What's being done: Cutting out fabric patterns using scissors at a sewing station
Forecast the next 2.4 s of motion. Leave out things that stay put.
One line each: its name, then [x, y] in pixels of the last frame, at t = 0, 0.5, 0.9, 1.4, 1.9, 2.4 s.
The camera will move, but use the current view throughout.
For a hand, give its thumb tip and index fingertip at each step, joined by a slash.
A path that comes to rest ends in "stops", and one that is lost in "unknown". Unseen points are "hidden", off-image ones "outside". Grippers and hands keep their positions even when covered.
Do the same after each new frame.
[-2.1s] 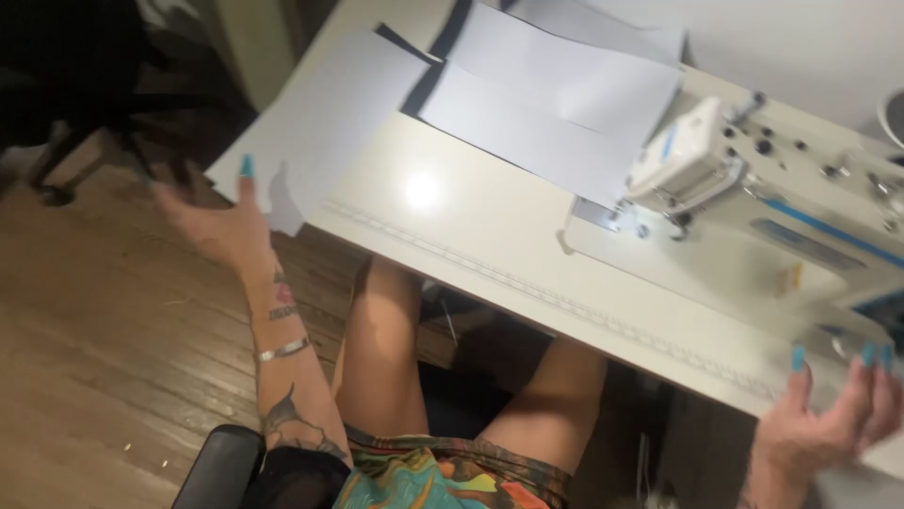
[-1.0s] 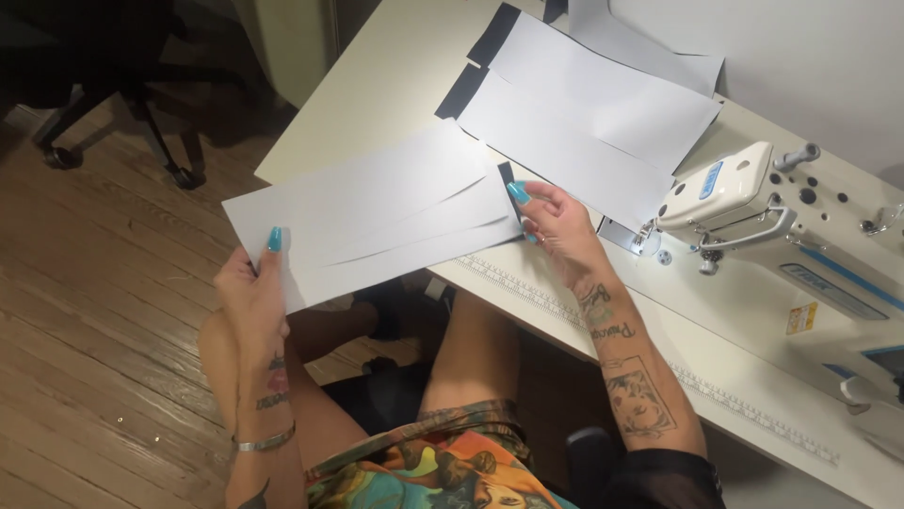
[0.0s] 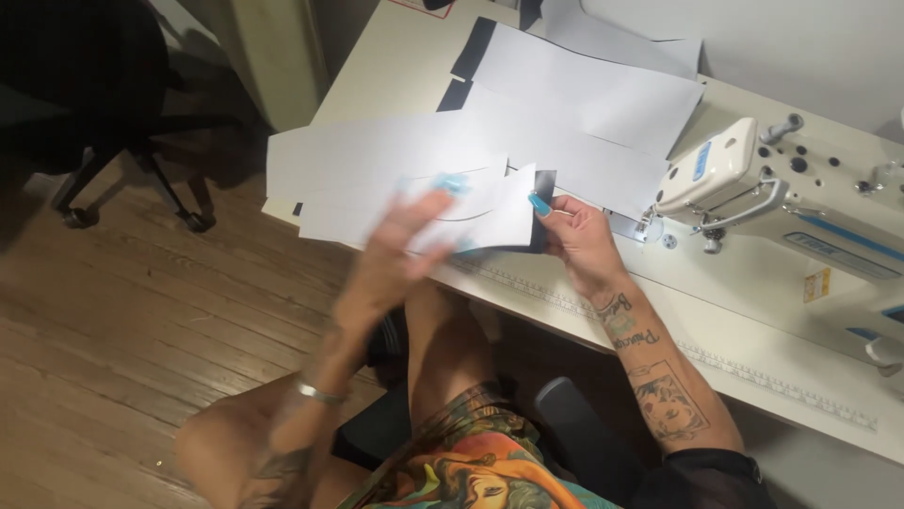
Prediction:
stack of white fabric pattern pieces: [388, 173] [364, 166] [379, 166] [386, 173] [384, 170] [398, 168]
white rectangular fabric strip: [360, 226] [353, 225] [372, 222] [390, 224] [396, 220] [408, 213]
black rectangular fabric strip: [542, 198] [486, 212] [521, 242] [524, 232] [551, 209] [543, 208]
left hand: [459, 246]/[456, 197] [469, 191]/[466, 179] [472, 192]/[478, 190] [475, 219]/[484, 180] [512, 249]/[506, 200] [513, 245]/[508, 196]
right hand: [536, 211]/[533, 209] [504, 189]/[505, 184] [556, 239]/[569, 224] [524, 230]/[535, 213] [518, 221]/[520, 223] [527, 215]/[525, 221]

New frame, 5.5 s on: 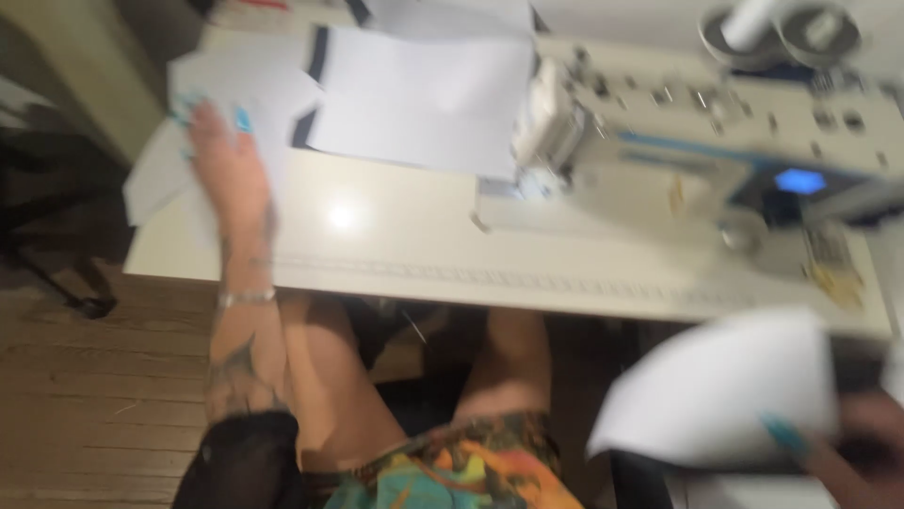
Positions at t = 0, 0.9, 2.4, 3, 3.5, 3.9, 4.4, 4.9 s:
stack of white fabric pattern pieces: [233, 106] [231, 128] stops
white rectangular fabric strip: [720, 396] [421, 255] [657, 437] [460, 333] [396, 244] stops
black rectangular fabric strip: [734, 467] [544, 225] [331, 227] stops
left hand: [244, 132]/[203, 104] [358, 232]/[353, 216] [283, 195]/[261, 184] [444, 299]/[455, 300] [378, 217]/[359, 207] [380, 210]/[353, 211] stops
right hand: [812, 416]/[836, 399] [531, 260]/[541, 256] [792, 434]/[742, 409] [574, 334]/[566, 270] [508, 262]/[542, 250] [509, 257]/[540, 254] [517, 253]/[544, 250] [535, 295]/[539, 267]

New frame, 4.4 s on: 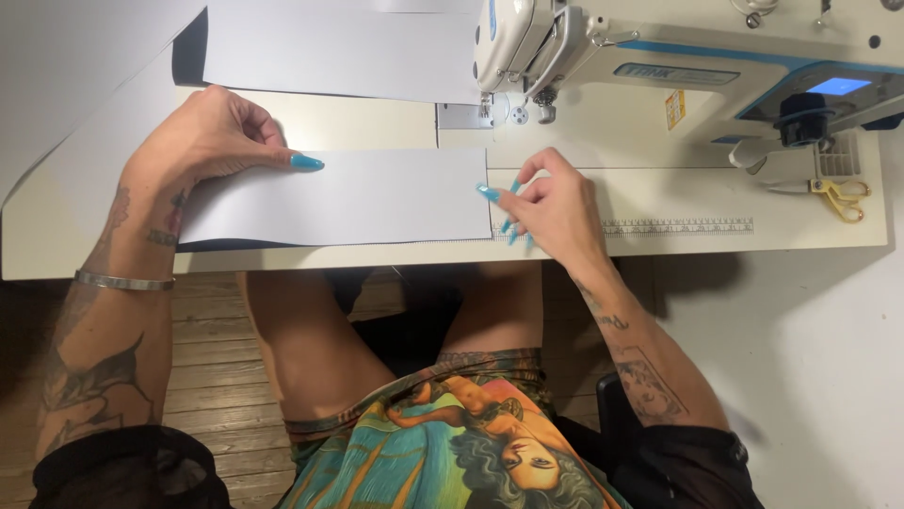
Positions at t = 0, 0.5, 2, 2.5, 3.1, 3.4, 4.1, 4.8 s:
white rectangular fabric strip: [339, 198] [341, 199] [335, 201] [335, 201] [334, 200] [335, 202] [344, 207] [360, 200]
left hand: [306, 162]/[277, 168] [309, 163]/[276, 172] [305, 174]/[259, 167] [310, 174]/[262, 169] [310, 174]/[258, 168] [311, 174]/[259, 167] [279, 169]/[257, 159] [189, 134]/[162, 107]
right hand: [491, 197]/[524, 191] [516, 244]/[519, 212] [493, 260]/[480, 233] [494, 264]/[487, 231] [489, 267]/[482, 230] [489, 267]/[484, 232] [485, 273]/[481, 240] [485, 278]/[478, 240]

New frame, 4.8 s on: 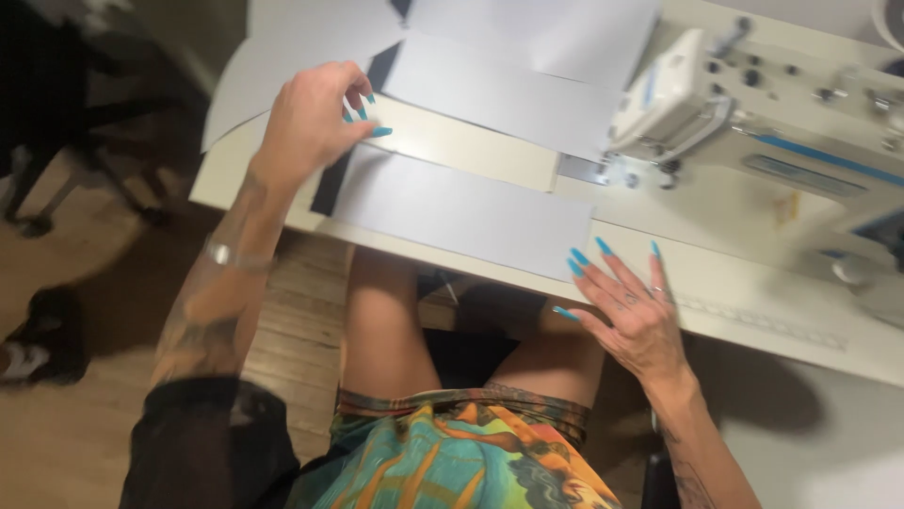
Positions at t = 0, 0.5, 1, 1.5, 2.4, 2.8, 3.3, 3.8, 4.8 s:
white rectangular fabric strip: [463, 215] [463, 215] [464, 214] [461, 209] [461, 201] [469, 183] [472, 171] stops
black rectangular fabric strip: [331, 184] [331, 184] [337, 171] [334, 171] [351, 164] [361, 153] [364, 140] [369, 142] [371, 155]
left hand: [373, 126]/[363, 101] [408, 255]/[427, 147] [356, 230]/[368, 108] [344, 230]/[355, 109] [408, 233]/[448, 215] [417, 213]/[458, 201] [416, 198]/[458, 187] [508, 224]/[538, 189] [570, 214]/[584, 181]
right hand: [567, 311]/[573, 274] [569, 309]/[574, 274] [569, 312]/[572, 275] [568, 312]/[572, 274] [575, 299]/[576, 260] [586, 280]/[588, 242] [585, 270]/[589, 235] [582, 274]/[590, 235] [564, 310]/[581, 252]

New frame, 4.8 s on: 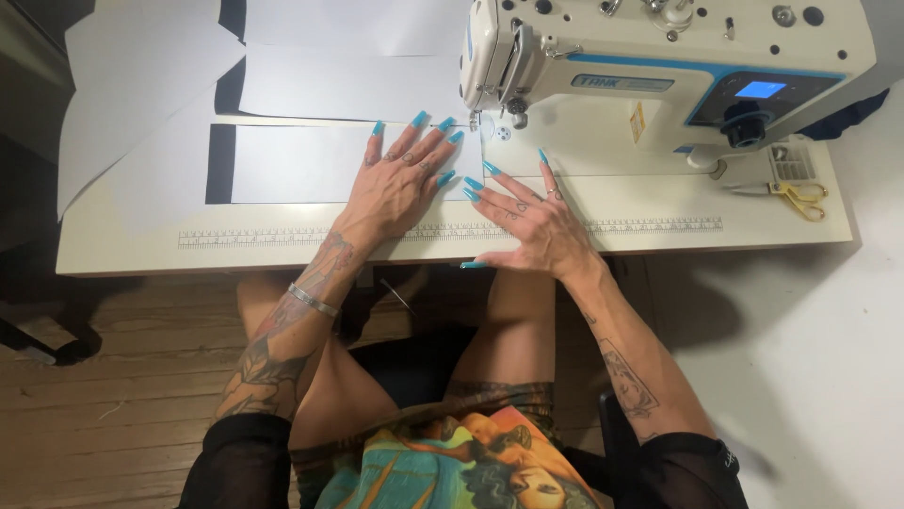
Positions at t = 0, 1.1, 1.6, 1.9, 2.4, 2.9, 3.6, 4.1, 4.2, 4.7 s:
black rectangular fabric strip: [220, 164] [219, 169] [218, 172] [218, 174] [217, 185] [217, 187] [219, 186] [222, 180] [221, 176] [225, 170]
right hand: [473, 265]/[474, 208] [474, 269]/[476, 207] [474, 270]/[476, 206] [474, 274]/[475, 205] [470, 282]/[478, 216] [474, 279]/[479, 218] [474, 276]/[480, 214] [475, 277]/[479, 207] [474, 275]/[478, 205] [602, 192]/[631, 169]

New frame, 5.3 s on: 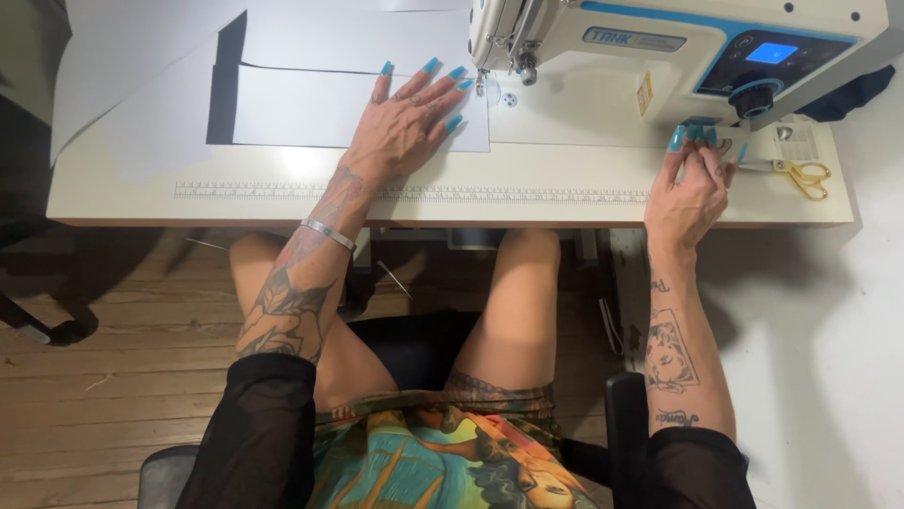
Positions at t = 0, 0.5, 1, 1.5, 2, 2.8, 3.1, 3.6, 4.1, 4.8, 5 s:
white rectangular fabric strip: [353, 110] [356, 111] [360, 105] [361, 95] [363, 85] [359, 59] [358, 48] [355, 37] [356, 37] [358, 30] [357, 22]
black rectangular fabric strip: [222, 106] [225, 103] [229, 98] [232, 90] [235, 79] [241, 56] [241, 48] [239, 36] [238, 34] [241, 26] [246, 11]
left hand: [460, 122]/[468, 82] [461, 125]/[470, 87] [461, 117]/[471, 81] [460, 105]/[472, 68] [460, 91]/[470, 63] [458, 68]/[470, 38] [459, 60]/[471, 27] [458, 51]/[472, 19] [458, 49]/[472, 22] [459, 35]/outside [466, 29]/outside
right hand: [684, 146]/[685, 146] [685, 142]/[690, 139] [681, 142]/[704, 121] [678, 144]/[704, 121] [680, 142]/[705, 121] [679, 140]/[710, 117] [679, 135]/[711, 114] [687, 135]/[690, 125] [690, 139]/[707, 114] [682, 140]/[714, 107] [672, 141]/[715, 105]

